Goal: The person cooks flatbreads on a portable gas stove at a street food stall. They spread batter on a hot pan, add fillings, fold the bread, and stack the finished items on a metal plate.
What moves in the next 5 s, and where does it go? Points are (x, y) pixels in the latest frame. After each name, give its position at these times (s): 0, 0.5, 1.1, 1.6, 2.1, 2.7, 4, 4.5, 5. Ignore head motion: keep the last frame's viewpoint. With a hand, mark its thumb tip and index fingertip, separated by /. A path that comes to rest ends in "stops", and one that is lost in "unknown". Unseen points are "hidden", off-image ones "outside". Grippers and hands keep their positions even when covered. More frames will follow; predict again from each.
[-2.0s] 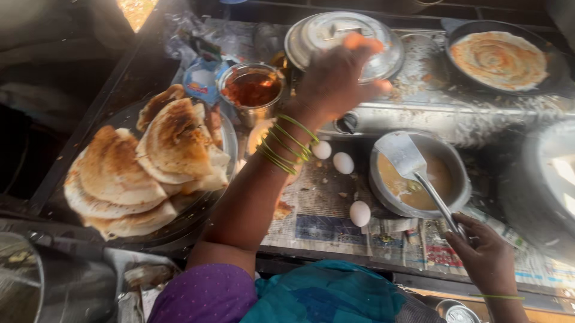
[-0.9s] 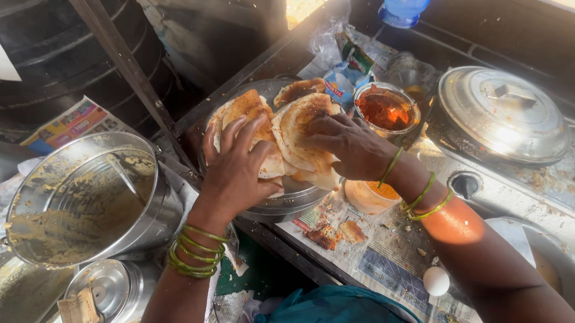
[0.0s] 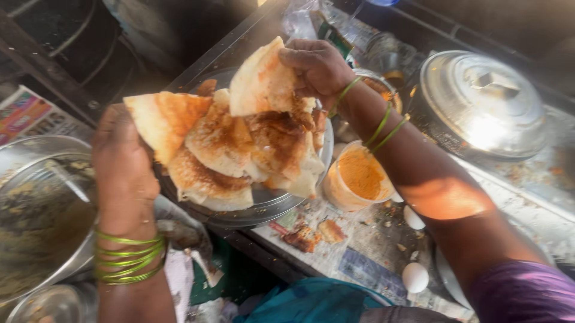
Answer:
folded dosa with orange-brown centre: (263, 83) (282, 37) (213, 141) (210, 141) (218, 131) stops
folded golden dosa: (168, 121) (228, 126) hidden hidden hidden hidden hidden hidden hidden
newspaper sheet: hidden hidden hidden hidden hidden hidden (357, 238) (363, 246) (341, 263)
left hand: (128, 110)/(142, 109) (206, 139)/(207, 137) (168, 162)/(154, 149) (174, 145)/(160, 133) (160, 180)/(148, 163) outside (366, 248)/(350, 209) (353, 284)/(363, 253) (167, 153)/(157, 138)
right hand: (281, 53)/(281, 63) outside/(300, 3) (236, 173)/(227, 168) (259, 160)/(226, 153) (252, 104)/(249, 76) (475, 287)/(457, 258) (379, 292)/(381, 266) (363, 243)/(373, 223) (232, 96)/(244, 98)

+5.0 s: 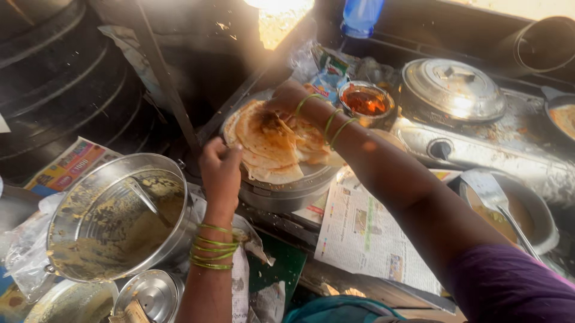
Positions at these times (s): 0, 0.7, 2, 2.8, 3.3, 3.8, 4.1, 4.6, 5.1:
folded dosa with orange-brown centre: (265, 135) (257, 117) (252, 115) (268, 124) (383, 206) (379, 222) (366, 224) stops
folded golden dosa: hidden hidden hidden hidden (265, 119) (265, 119) (265, 119) (249, 131) (215, 152)
left hand: (239, 143)/(226, 135) (246, 140)/(236, 144) (203, 140)/(250, 135) (212, 131)/(260, 99) (315, 162)/(377, 183) (360, 204)/(369, 209) (354, 204)/(345, 192) (234, 166)/(227, 159) (210, 154)/(212, 146)
right hand: (268, 105)/(275, 107) (251, 100)/(252, 92) (256, 91)/(256, 85) (300, 157)/(298, 131) (449, 186)/(399, 184) (401, 225)/(401, 216) (405, 216)/(402, 200) (243, 112)/(255, 107) (243, 152)/(228, 150)

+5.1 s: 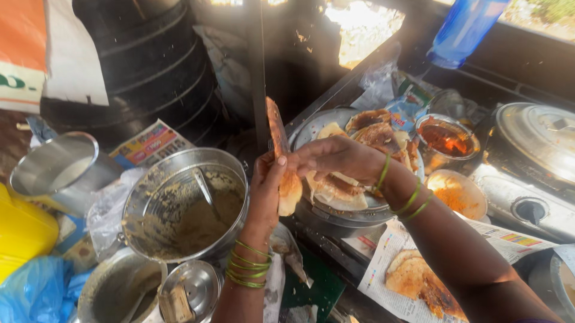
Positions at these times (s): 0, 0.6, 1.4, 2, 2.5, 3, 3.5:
folded golden dosa: (283, 161) (347, 50) (321, 104) (312, 102) stops
folded pale-edged dosa: (331, 136) (331, 136) (336, 144) (341, 139) (394, 109) (520, 173) (450, 257)
left hand: (278, 162)/(279, 153) (326, 91)/(327, 85) (300, 110)/(298, 101) (326, 154)/(320, 133) (358, 137)/(355, 111) (440, 192)/(446, 178) (411, 246)/(411, 232)
right hand: (311, 167)/(296, 162) (407, 153)/(393, 146) (327, 123)/(343, 116) (344, 135)/(339, 105) (383, 109)/(384, 93) (518, 170)/(501, 155) (467, 282)/(471, 276)

